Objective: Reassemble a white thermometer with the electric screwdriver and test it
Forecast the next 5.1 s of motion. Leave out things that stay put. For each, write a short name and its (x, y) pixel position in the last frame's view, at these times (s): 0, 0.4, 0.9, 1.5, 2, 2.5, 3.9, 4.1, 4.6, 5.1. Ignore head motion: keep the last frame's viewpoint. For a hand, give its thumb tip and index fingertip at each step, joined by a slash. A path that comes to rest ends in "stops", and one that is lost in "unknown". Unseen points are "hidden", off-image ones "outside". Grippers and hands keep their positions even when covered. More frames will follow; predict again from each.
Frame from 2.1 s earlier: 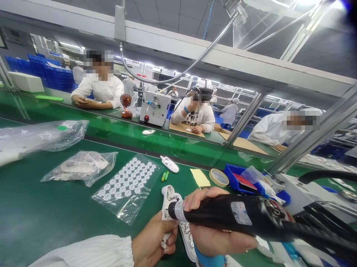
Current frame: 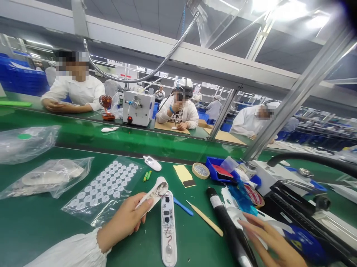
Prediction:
white thermometer back housing: (150, 197) (151, 207) (136, 213) (63, 173) (17, 176) (35, 191) (126, 227) (126, 227) (125, 225) (129, 219)
small white probe head cover: (161, 186) (154, 212) (156, 210) (155, 211) (155, 210) (159, 200) stops
left hand: (155, 197)/(153, 207) (152, 210)/(154, 211) (149, 220)/(149, 194) (74, 171)/(73, 171) (27, 162)/(29, 163) (49, 194)/(43, 194) (130, 226)/(138, 217) (129, 226)/(137, 218) (132, 222)/(137, 224) (135, 219)/(137, 224)
right hand: (249, 237)/(239, 224) (151, 184)/(152, 186) (155, 184)/(161, 196) (156, 187)/(156, 190) (157, 187)/(157, 190) (138, 197)/(140, 194) (142, 192)/(139, 185) (142, 193)/(139, 186) (140, 193)/(136, 187) (140, 193)/(138, 185)

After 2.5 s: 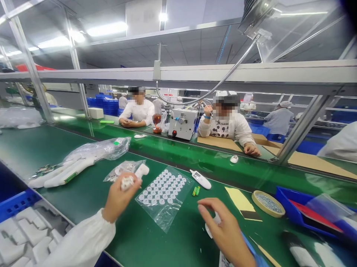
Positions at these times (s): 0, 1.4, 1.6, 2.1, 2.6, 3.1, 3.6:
black electric screwdriver: (300, 254) (300, 254) (300, 254) (300, 254) (300, 254) outside outside
white thermometer back housing: (134, 177) (190, 229) (190, 229) (191, 227) (192, 223) (185, 211) (181, 215)
left hand: (140, 182)/(137, 181) (197, 230)/(198, 226) (196, 229)/(198, 227) (198, 227)/(200, 232) (199, 226)/(198, 232) (191, 208)/(190, 220) (191, 213)/(189, 213)
right hand: (199, 206)/(198, 204) (204, 202)/(196, 194) (204, 203)/(196, 195) (204, 202)/(194, 196) (204, 202)/(195, 194) outside/(299, 253) outside

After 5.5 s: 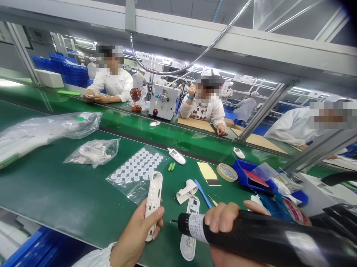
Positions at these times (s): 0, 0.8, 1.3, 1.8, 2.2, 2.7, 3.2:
black electric screwdriver: (262, 236) (269, 247) (275, 252) (263, 247) (242, 239) (212, 235) hidden
white thermometer back housing: (153, 205) (158, 213) (159, 213) (161, 216) stops
left hand: (166, 205)/(162, 200) (172, 213)/(168, 209) (174, 215)/(169, 210) (160, 199)/(172, 213) (162, 200)/(172, 224) (164, 200)/(169, 219) (162, 201)/(167, 219)
right hand: (322, 265)/(236, 207) (285, 246)/(274, 221) outside/(285, 235) (282, 247)/(257, 231) (254, 239)/(243, 218) (234, 238)/(219, 234) unknown

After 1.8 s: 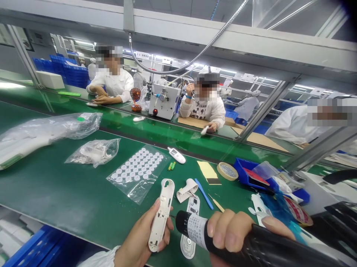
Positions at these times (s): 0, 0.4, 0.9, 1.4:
black electric screwdriver: (259, 243) (240, 235) (213, 233) hidden
left hand: (159, 198)/(172, 211) (162, 198)/(172, 222) (164, 199)/(169, 217) (162, 199)/(167, 217)
right hand: (279, 243)/(254, 227) (251, 236)/(241, 215) (232, 235)/(216, 231) unknown

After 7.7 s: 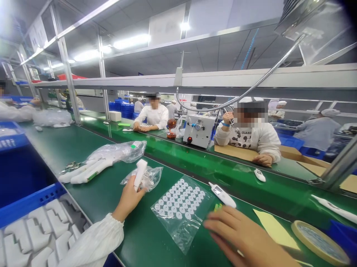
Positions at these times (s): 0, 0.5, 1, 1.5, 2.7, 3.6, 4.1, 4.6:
white thermometer back housing: (139, 177) (135, 175) (133, 174) (173, 249) outside outside outside outside
small round disc insert: hidden hidden (175, 200) outside outside outside outside hidden
left hand: (147, 187)/(142, 182) (140, 183)/(138, 181) (143, 181)/(137, 177) outside/(179, 231) outside outside outside outside

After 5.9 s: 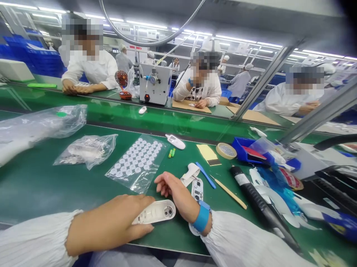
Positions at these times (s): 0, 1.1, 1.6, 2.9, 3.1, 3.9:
white thermometer back housing: (153, 213) (161, 234) (163, 236) (160, 186) (160, 185) (159, 182)
white thermometer front shell with circuit board: (196, 200) (196, 200) (196, 200) (196, 200) (196, 200) (221, 208)
small white probe head cover: (190, 174) (190, 174) (190, 174) (190, 175) (190, 173) (193, 181)
left hand: (150, 227)/(158, 210) (154, 248)/(153, 225) (148, 231)/(149, 232) (163, 196)/(158, 178) (194, 184)/(191, 165) (192, 180)/(195, 182)
right hand: (164, 172)/(156, 185) (155, 192)/(153, 203) (157, 191)/(155, 203) (204, 183)/(201, 180) (197, 179)/(196, 178) (200, 178)/(198, 182)

